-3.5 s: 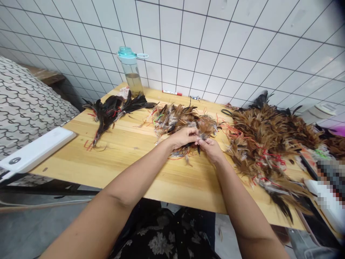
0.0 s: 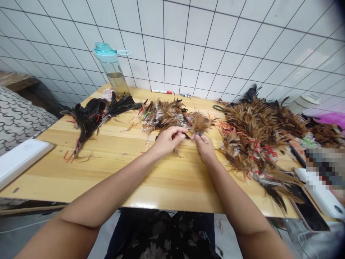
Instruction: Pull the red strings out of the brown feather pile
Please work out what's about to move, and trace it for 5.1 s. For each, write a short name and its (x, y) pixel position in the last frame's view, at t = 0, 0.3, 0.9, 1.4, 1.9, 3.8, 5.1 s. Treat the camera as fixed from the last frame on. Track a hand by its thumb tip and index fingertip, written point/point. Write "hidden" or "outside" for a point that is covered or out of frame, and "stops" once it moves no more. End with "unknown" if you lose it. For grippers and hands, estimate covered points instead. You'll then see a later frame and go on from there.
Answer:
small bunch of brown feathers: (200, 125) (187, 132) (176, 129) (177, 130) (178, 129) hidden hidden
left hand: (187, 136)/(188, 132) (186, 142)/(183, 145) (182, 134)/(181, 137) (184, 138)/(183, 139) (182, 139)/(182, 139) (176, 135)/(172, 135) (174, 146)/(178, 147)
right hand: (192, 136)/(189, 140) (183, 142)/(182, 148) (182, 146)/(180, 150) (182, 145)/(181, 150) (183, 142)/(181, 147) unknown

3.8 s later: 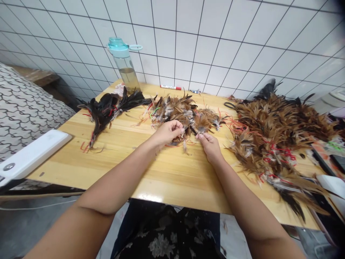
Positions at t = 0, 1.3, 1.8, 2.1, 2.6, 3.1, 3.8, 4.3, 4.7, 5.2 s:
small bunch of brown feathers: hidden hidden (202, 124) (197, 127) (195, 128) (200, 125) (206, 121) (205, 121) (205, 121) (197, 127)
long red string: hidden hidden hidden hidden hidden hidden (174, 148) (174, 148) (174, 148) (183, 158)
left hand: (186, 132)/(182, 132) (183, 142)/(187, 144) (189, 134)/(186, 133) (194, 137)/(188, 135) (192, 136)/(188, 135) (181, 133)/(187, 133) (181, 125)/(180, 124) (176, 124)/(178, 119) (178, 138)/(180, 140) (186, 135)/(185, 136)

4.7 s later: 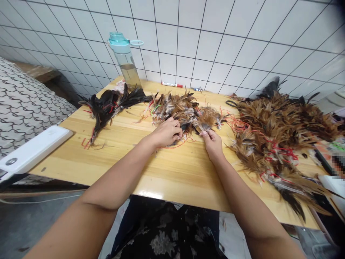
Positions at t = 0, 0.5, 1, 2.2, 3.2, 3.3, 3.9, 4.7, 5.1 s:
small bunch of brown feathers: (206, 119) (198, 125) (198, 125) hidden (209, 118) (209, 118) (208, 119) (212, 118) (209, 118)
long red string: (175, 146) (183, 156) (179, 157) stops
left hand: (179, 136)/(180, 138) (187, 133)/(186, 134) (188, 133)/(188, 134) (178, 129)/(185, 127) (188, 126)/(187, 125) (190, 128)/(188, 126) (184, 128)/(186, 127) (191, 131)/(190, 128) (190, 125)/(191, 126)
right hand: (203, 131)/(200, 135) (195, 135)/(195, 142) (195, 135)/(195, 143) unknown

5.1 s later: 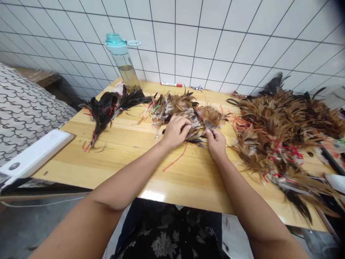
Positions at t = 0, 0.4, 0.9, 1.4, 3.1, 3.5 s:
small bunch of brown feathers: (210, 118) (208, 119) (206, 119) (203, 120) (205, 119) (202, 123)
left hand: (190, 126)/(191, 127) (191, 127)/(193, 128) (192, 126)/(194, 129) (192, 129)/(194, 130) (193, 128)/(194, 130) (197, 134)/(196, 140)
right hand: (208, 130)/(204, 134) (204, 131)/(201, 135) (202, 132)/(198, 134) (200, 132)/(196, 134) (199, 133)/(197, 137) (196, 136)/(194, 141)

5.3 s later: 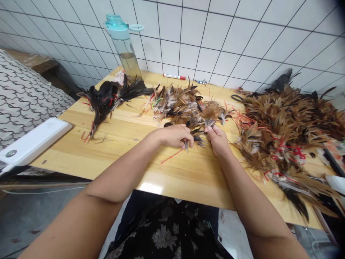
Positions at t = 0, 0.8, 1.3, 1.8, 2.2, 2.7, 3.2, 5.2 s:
small bunch of brown feathers: hidden (204, 119) (208, 116) (216, 114) (213, 114) (215, 114) (210, 114) (209, 115)
left hand: (185, 146)/(190, 148) (196, 128)/(193, 130) (185, 113)/(188, 111) (194, 126)/(194, 122) (196, 123)/(194, 123) (190, 121)/(191, 122) (186, 121)/(194, 120) (197, 125)/(199, 128)

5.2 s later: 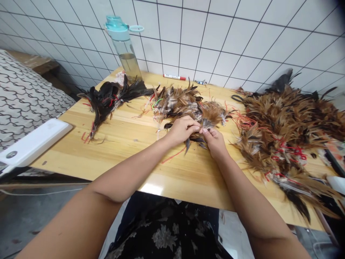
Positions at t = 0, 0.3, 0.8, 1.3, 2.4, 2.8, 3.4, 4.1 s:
small bunch of brown feathers: (209, 116) (205, 120) (203, 121) (200, 119) (209, 115) (202, 120) (209, 116) (210, 115)
single dark feather: (187, 145) (187, 145) (187, 145) (187, 145) (187, 146) (192, 142) (195, 139) (199, 135)
left hand: (197, 126)/(199, 129) (200, 130)/(199, 136) (201, 131)/(203, 129) (203, 130)/(203, 126) (186, 147)/(188, 149) (192, 132)/(192, 134) (201, 142)/(200, 138) (198, 131)/(199, 131)
right hand: (201, 129)/(199, 134) (200, 132)/(197, 138) (201, 135)/(198, 137) (198, 132)/(197, 134) (206, 128)/(205, 134) (202, 131)/(200, 136) (208, 129)/(205, 133) (209, 128)/(206, 133)

